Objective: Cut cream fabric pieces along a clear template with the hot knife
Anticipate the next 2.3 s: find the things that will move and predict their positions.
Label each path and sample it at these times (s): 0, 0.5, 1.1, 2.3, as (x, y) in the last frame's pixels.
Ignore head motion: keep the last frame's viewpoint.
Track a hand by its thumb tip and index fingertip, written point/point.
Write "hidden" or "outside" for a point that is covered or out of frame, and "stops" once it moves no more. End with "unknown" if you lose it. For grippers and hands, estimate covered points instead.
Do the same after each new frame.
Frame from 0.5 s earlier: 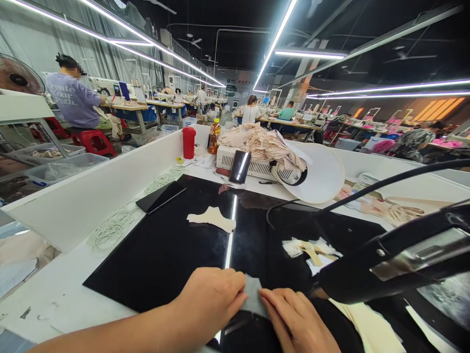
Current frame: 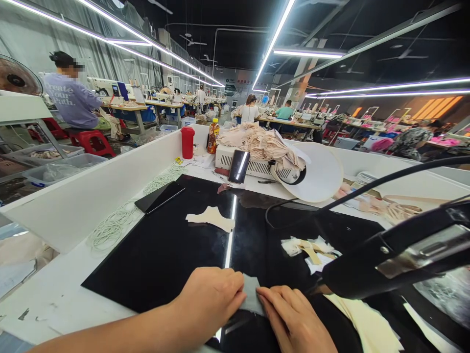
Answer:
clear template with fabric piece: (254, 299) (253, 299) (256, 300) (263, 309)
left hand: (244, 294)/(235, 299) (240, 292)/(235, 298) (246, 294)/(246, 301) (269, 350)/(254, 311)

